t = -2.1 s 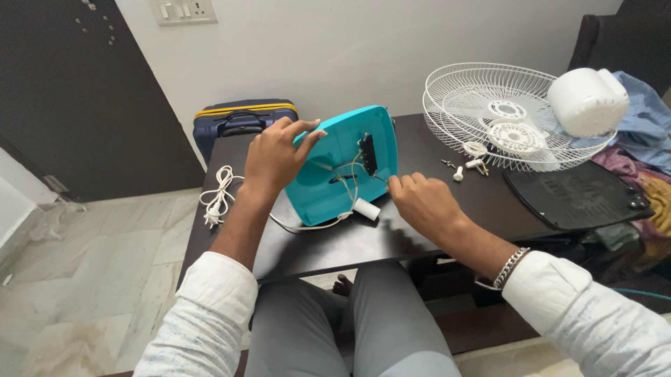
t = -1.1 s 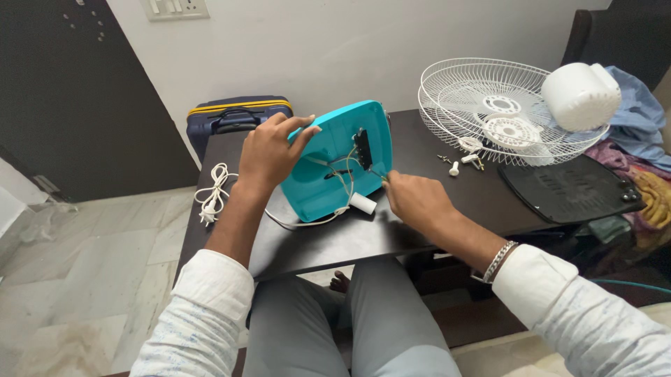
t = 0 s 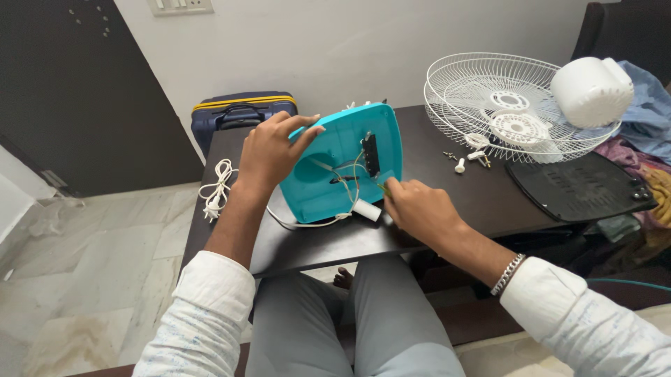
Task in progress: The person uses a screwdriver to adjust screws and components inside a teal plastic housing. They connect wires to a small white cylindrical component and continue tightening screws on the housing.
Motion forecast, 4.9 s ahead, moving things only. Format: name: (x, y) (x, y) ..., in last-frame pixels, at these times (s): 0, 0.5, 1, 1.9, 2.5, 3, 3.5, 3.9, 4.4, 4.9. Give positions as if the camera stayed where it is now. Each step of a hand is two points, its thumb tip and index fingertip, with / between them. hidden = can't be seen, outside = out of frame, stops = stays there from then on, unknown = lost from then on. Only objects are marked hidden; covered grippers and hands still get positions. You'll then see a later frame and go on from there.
yellow-handled screwdriver: (384, 188) (390, 189) (387, 187) (388, 188) (386, 185) (386, 178) (384, 175) (383, 177) (386, 178) (404, 184)
right hand: (387, 197)/(396, 191) (396, 199)/(395, 186) (395, 199)/(393, 187) (395, 198)/(395, 187) (397, 196)/(393, 183) (387, 178)/(391, 179) (390, 185)/(398, 182) (388, 184)/(397, 188) (388, 174)/(384, 187) (408, 180)/(401, 192)

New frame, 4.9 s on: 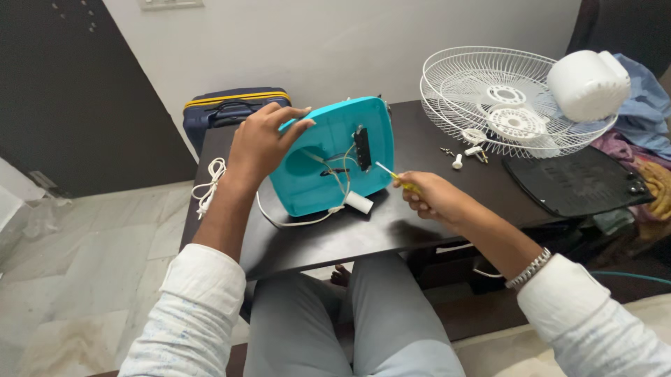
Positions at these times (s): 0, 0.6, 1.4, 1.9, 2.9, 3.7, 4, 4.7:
yellow-handled screwdriver: (399, 180) (441, 166) (430, 168) stops
white cylindrical capacitor: (359, 202) (359, 202) (359, 202) (359, 202) (359, 202) (359, 202) (342, 191) (339, 186)
left hand: (312, 123)/(306, 110) (302, 121)/(300, 105) (313, 113)/(304, 95) (312, 114)/(309, 101) (328, 217)/(330, 191) (315, 182)/(311, 173) (310, 153)/(308, 150) (325, 152)/(326, 145)
right hand: (404, 176)/(397, 188) (438, 177)/(444, 167) (534, 185)/(529, 173) (549, 208)/(537, 197) (416, 178)/(413, 170) (355, 193)/(374, 189) (338, 211)/(361, 188) (342, 204)/(348, 189)

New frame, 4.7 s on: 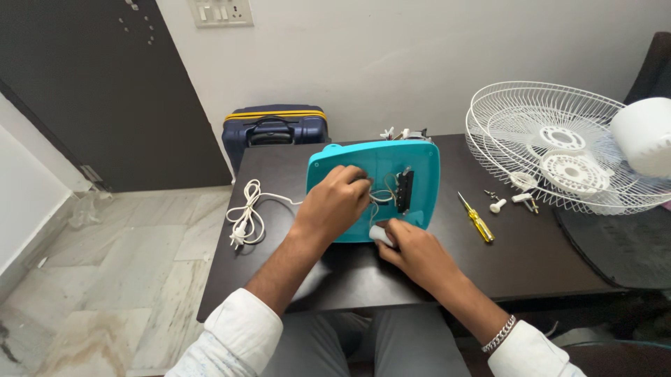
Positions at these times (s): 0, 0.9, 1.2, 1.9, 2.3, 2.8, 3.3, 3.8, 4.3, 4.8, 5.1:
white cylindrical capacitor: (381, 236) (385, 189) (369, 198) (360, 195) (354, 193) (350, 190) (349, 186) (349, 183) (349, 185) (349, 182) (347, 180)
left hand: (367, 193)/(369, 186) (359, 199)/(367, 171) (371, 209)/(379, 178) (366, 209)/(361, 183) (362, 199)/(362, 177) (359, 191)/(362, 171) (357, 184)/(355, 165) (356, 182)/(354, 175) (357, 183)/(357, 175) (359, 181)/(353, 171) (357, 178)/(347, 164)
right hand: (378, 246)/(386, 231) (391, 190)/(403, 194) (377, 200)/(392, 195) (372, 199)/(377, 192) (366, 189)/(378, 186) (414, 161)/(440, 163) (434, 175)/(430, 176) (375, 199)/(381, 192) (369, 213)/(373, 210) (369, 210)/(368, 204) (376, 195)/(374, 183)

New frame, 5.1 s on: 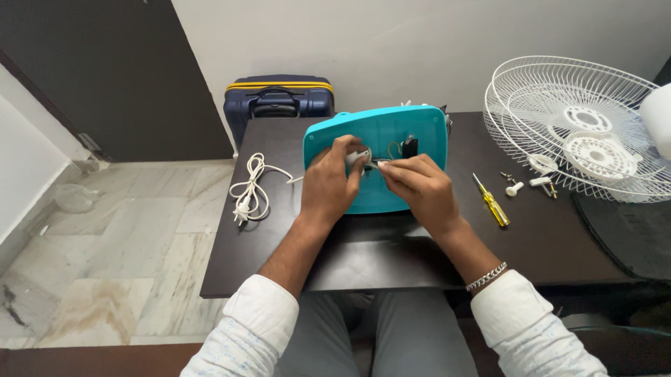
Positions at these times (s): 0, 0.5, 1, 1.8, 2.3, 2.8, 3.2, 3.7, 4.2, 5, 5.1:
left hand: (364, 159)/(354, 143) (361, 160)/(349, 143) (363, 160)/(349, 138) (370, 159)/(363, 129) (365, 163)/(364, 126) (364, 160)/(359, 124) (361, 158)/(356, 128) (366, 159)/(361, 123) (368, 157)/(368, 120) (369, 156)/(359, 132) (369, 156)/(358, 134)
right hand: (384, 177)/(382, 165) (370, 168)/(373, 161) (374, 160)/(374, 154) (376, 163)/(375, 158) (381, 168)/(379, 163) (382, 160)/(377, 156) (378, 158)/(374, 155) (381, 159)/(378, 157) (383, 157)/(379, 155) (376, 156)/(379, 153) (375, 156)/(379, 154)

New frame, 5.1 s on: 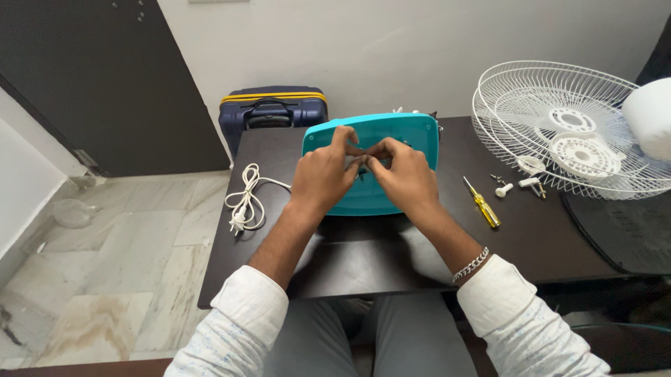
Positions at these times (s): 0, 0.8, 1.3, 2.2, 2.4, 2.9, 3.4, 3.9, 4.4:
white cylindrical capacitor: (352, 162) (353, 174) stops
left hand: (361, 158)/(350, 138) (362, 162)/(359, 152) (362, 159)/(361, 155) (363, 161)/(357, 153) (361, 165)/(356, 159) (362, 167)/(359, 162) (361, 165)/(353, 161) (360, 165)/(356, 162) (363, 163)/(359, 152)
right hand: (367, 158)/(371, 156) (367, 156)/(370, 154) (374, 157)/(380, 153) (420, 168)/(425, 163) (424, 174)/(423, 168) (423, 176)/(424, 170) stops

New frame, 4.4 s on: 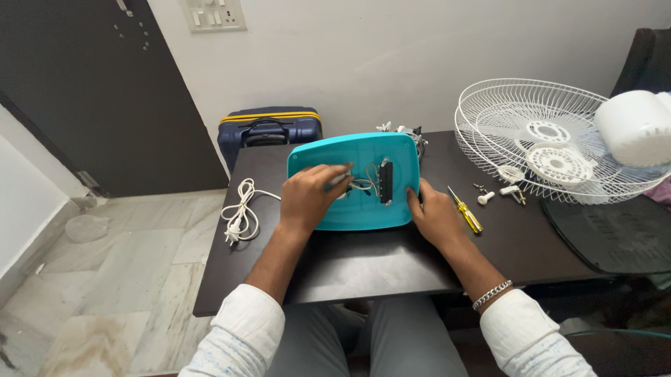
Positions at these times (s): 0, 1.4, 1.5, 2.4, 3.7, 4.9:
yellow-handled screwdriver: (465, 212) (465, 212) (465, 212) (464, 208) (367, 214) (365, 216)
left hand: (351, 177)/(347, 168) (349, 180)/(346, 171) (350, 181)/(343, 165) (338, 203)/(332, 165) (345, 208)/(347, 178) (347, 206)/(347, 179)
right hand: (408, 189)/(411, 187) (408, 191)/(410, 184) (408, 191)/(410, 185) (452, 201)/(470, 185) (361, 213)/(364, 201) (363, 218)/(353, 199)

